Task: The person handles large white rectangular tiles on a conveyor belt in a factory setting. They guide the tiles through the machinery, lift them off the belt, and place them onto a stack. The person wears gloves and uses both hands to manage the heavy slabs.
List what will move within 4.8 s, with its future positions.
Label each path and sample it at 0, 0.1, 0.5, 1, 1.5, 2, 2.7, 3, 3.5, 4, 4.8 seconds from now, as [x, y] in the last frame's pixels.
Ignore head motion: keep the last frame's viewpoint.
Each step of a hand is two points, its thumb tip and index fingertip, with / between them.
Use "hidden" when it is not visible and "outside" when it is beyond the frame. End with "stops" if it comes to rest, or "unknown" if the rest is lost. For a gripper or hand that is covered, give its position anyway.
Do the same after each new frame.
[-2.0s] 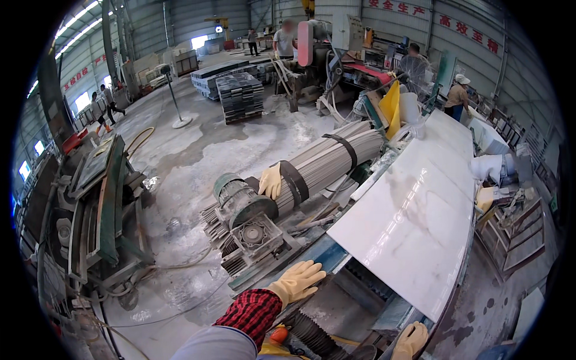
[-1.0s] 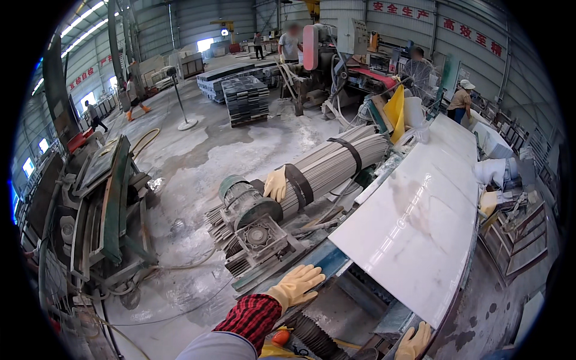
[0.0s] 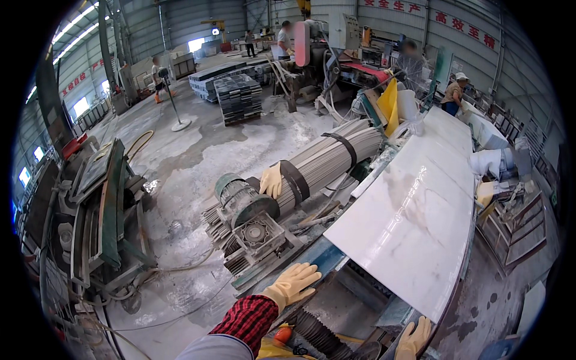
white marble-patterned rectangular tile: [401, 250] [401, 250] [401, 250] [401, 250] [401, 250] [401, 250] [401, 250] [401, 250] [400, 261] stops
left hand: [313, 290]/[320, 274] [310, 290]/[317, 275] [306, 289]/[313, 274] [304, 289]/[313, 275] [303, 289]/[311, 275] [302, 291]/[310, 277] [298, 295]/[306, 280] [299, 294]/[306, 279] [329, 267]/[334, 249] [322, 265]/[330, 250] [325, 269]/[332, 255]

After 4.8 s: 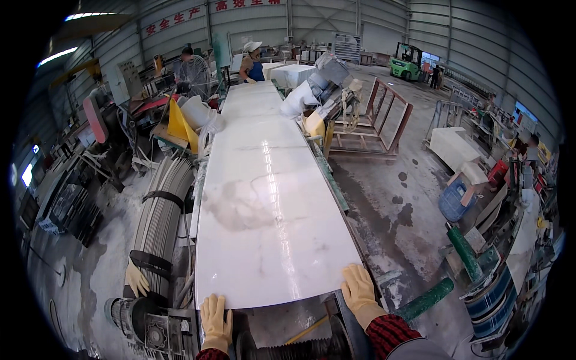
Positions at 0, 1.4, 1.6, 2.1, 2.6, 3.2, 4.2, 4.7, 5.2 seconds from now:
white marble-patterned rectangular tile: [274, 265] [274, 269] [272, 269] [272, 270] [274, 272] [274, 272] [273, 276] [273, 277] [275, 280]
left hand: [230, 313]/[222, 299] [232, 317]/[225, 303] [232, 319]/[224, 304] [233, 318]/[225, 304] [233, 320]/[226, 306] [231, 324]/[223, 309] [227, 326]/[221, 309] [227, 326]/[218, 310] [229, 330]/[222, 317]
right hand: [346, 282]/[346, 273] [350, 285]/[349, 275] [349, 285]/[347, 276] [352, 287]/[350, 278] [352, 288]/[351, 279] [351, 291]/[351, 282] [352, 295]/[352, 287] stops

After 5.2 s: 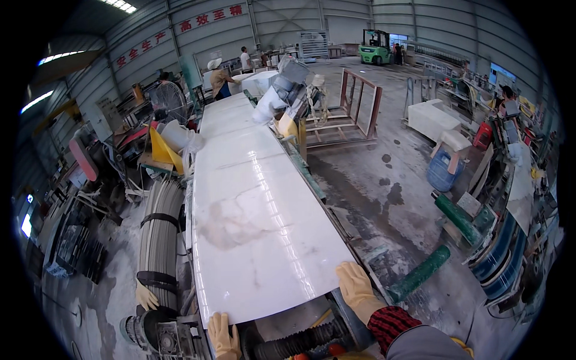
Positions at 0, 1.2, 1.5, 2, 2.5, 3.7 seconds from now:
white marble-patterned rectangular tile: [265, 273] [268, 274] [267, 275] [267, 272] [281, 277] [310, 335]
left hand: [234, 328]/[226, 316] [237, 331]/[226, 319] [236, 333]/[226, 320] [233, 333]/[223, 320] [232, 359]/[219, 350] [274, 322]/[262, 307]
right hand: [342, 279]/[340, 271] [345, 283]/[343, 274] [345, 284]/[342, 274] [343, 285]/[340, 278] [304, 334]/[299, 324] outside

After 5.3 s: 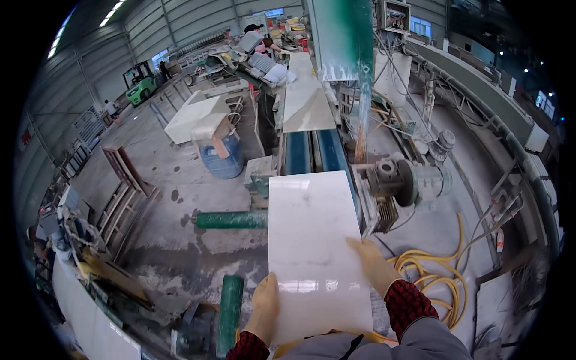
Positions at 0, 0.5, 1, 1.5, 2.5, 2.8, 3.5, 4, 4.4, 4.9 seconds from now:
white marble-patterned rectangular tile: [315, 250] [316, 204] [313, 169] [312, 168] [313, 161] [306, 162] stops
left hand: [270, 272]/[275, 275] [278, 246]/[285, 254] [282, 228]/[288, 235] [286, 239]/[296, 246] [294, 223]/[303, 232] [267, 265]/[276, 268] outside outside outside outside
right hand: [348, 244]/[349, 239] [355, 249]/[353, 261] [354, 235]/[354, 242] [354, 239]/[349, 249] [359, 223]/[350, 227] [342, 238]/[339, 248] [339, 227]/[338, 205] [337, 311]/[335, 294] outside/[209, 359] outside

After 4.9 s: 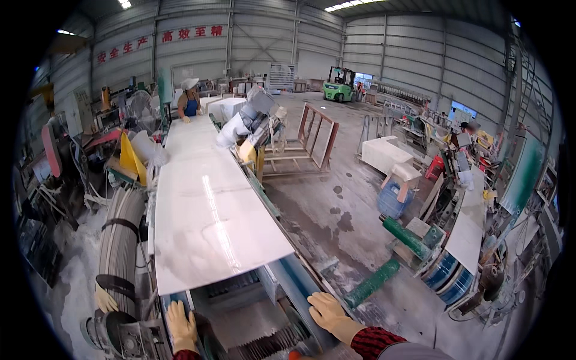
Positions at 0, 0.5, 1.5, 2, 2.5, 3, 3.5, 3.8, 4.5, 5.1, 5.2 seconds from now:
left hand: [191, 313]/[179, 301] [191, 324]/[179, 312] [197, 326]/[183, 309] [198, 329]/[182, 310] [199, 330]/[183, 311] unknown
right hand: [312, 308]/[311, 299] [292, 291]/[291, 282] [291, 295]/[289, 282] [293, 293]/[291, 282] [296, 292]/[292, 284] [297, 293]/[292, 285] [298, 294]/[294, 286] [298, 296]/[293, 286] [300, 296]/[297, 288] stops

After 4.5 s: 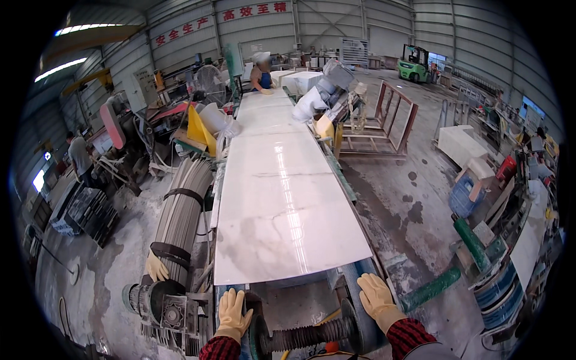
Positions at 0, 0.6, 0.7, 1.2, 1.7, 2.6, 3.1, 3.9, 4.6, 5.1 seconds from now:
right hand: [362, 291]/[361, 282] [363, 292]/[361, 283] [363, 293]/[362, 284] [362, 294]/[360, 286] [358, 293]/[357, 284] [363, 294]/[361, 286] [362, 296]/[361, 289] [365, 300]/[363, 292] [361, 277]/[361, 263] [361, 277]/[361, 266]

